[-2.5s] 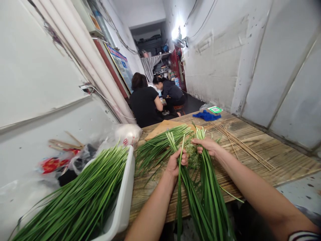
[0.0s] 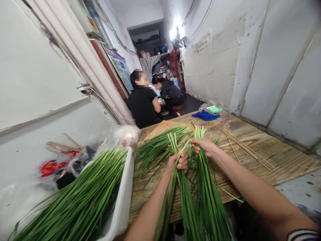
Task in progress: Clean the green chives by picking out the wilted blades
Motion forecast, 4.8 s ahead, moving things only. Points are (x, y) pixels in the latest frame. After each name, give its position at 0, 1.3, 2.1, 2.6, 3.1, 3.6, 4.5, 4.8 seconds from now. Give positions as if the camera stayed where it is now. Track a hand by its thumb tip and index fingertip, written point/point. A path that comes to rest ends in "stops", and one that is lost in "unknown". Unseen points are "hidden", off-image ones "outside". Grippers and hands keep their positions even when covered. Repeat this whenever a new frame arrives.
small bunch of green chives: (185, 187) (188, 187) (192, 188) (189, 185) (188, 180) (187, 181) (188, 192) (183, 190)
large bunch of green chives: (207, 183) (209, 182) (209, 185) (208, 185) (207, 181) (210, 176) (210, 184) (209, 183)
left hand: (182, 151)/(182, 156) (184, 147)/(184, 151) (195, 153)/(196, 155) (188, 149)/(189, 153) (182, 153)/(183, 150) (178, 153)/(177, 153) (193, 152)/(192, 154) (189, 152)/(189, 155)
right hand: (189, 141)/(192, 143) (189, 138)/(190, 141) (187, 141)/(193, 145) (190, 142)/(195, 144) (195, 135)/(194, 137) (204, 127)/(204, 129) (189, 141)/(190, 142) (196, 134)/(196, 131)

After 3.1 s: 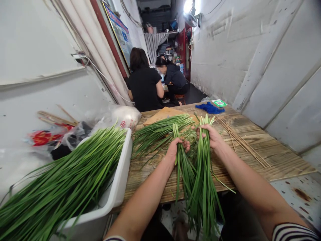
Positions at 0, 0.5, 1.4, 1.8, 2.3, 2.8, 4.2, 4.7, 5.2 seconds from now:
small bunch of green chives: (185, 167) (184, 168) (184, 178) (180, 176) (176, 170) (180, 173) (177, 171) (179, 174) (179, 173)
left hand: (183, 141)/(184, 139) (178, 141)/(178, 141) (194, 142)/(192, 144) (191, 142)/(190, 145) (186, 139)/(186, 143) (190, 141)/(188, 144) (184, 138)/(185, 143) (190, 141)/(188, 144) (190, 141)/(187, 146)
right hand: (199, 126)/(198, 127) (209, 119)/(210, 121) (191, 131)/(193, 132) (200, 125)/(200, 122) (203, 123)/(202, 119) (196, 126)/(198, 127) (195, 127)/(197, 129) (195, 127)/(199, 131) (195, 128)/(199, 132)

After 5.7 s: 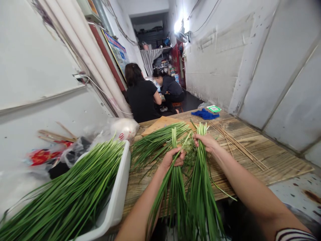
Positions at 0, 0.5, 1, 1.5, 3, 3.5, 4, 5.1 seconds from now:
left hand: (181, 147)/(182, 152) (186, 148)/(186, 152) (190, 150)/(191, 153) (181, 148)/(183, 150) (184, 149)/(186, 150) (185, 148)/(187, 152) (188, 149)/(188, 152) (182, 146)/(183, 151)
right hand: (191, 136)/(195, 138) (188, 138)/(189, 139) (186, 139)/(192, 142) (188, 138)/(193, 140) (187, 138)/(193, 142) (186, 138)/(193, 143) (187, 138)/(192, 141) (189, 134)/(193, 138)

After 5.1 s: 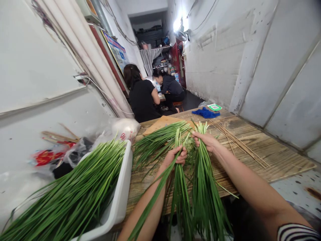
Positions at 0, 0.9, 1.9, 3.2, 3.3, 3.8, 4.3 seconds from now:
small bunch of green chives: (180, 183) (182, 184) (182, 182) (182, 179) (182, 180) (183, 180) (185, 179)
left hand: (183, 145)/(184, 150) (186, 147)/(189, 150) (189, 146)/(190, 149) (186, 145)/(189, 148) (186, 145)/(189, 149) (183, 142)/(186, 146) (189, 144)/(192, 148)

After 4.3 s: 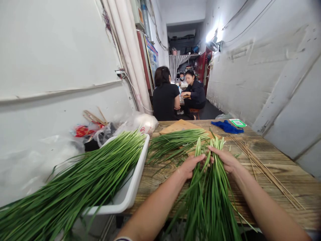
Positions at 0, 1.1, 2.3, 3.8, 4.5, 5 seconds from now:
large bunch of green chives: (217, 190) (218, 198) stops
left hand: (206, 155)/(209, 160) (205, 154)/(207, 160) (208, 156)/(207, 161) (199, 150)/(197, 155) (205, 154)/(203, 160) (202, 153)/(199, 159)
right hand: (207, 147)/(208, 153) (206, 150)/(212, 153) (207, 149)/(212, 155) (213, 142)/(218, 147) (205, 150)/(211, 154) (206, 149)/(212, 151)

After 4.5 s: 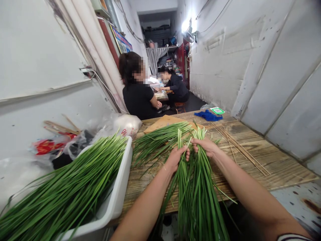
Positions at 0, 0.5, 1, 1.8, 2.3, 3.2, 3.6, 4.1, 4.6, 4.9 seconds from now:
left hand: (189, 145)/(188, 151) (186, 145)/(184, 150) (187, 145)/(187, 150) (188, 145)/(187, 151) (188, 146)/(188, 151) (193, 148)/(192, 154) (193, 148)/(194, 154) (192, 147)/(191, 152) (191, 146)/(192, 152) (190, 146)/(191, 148)

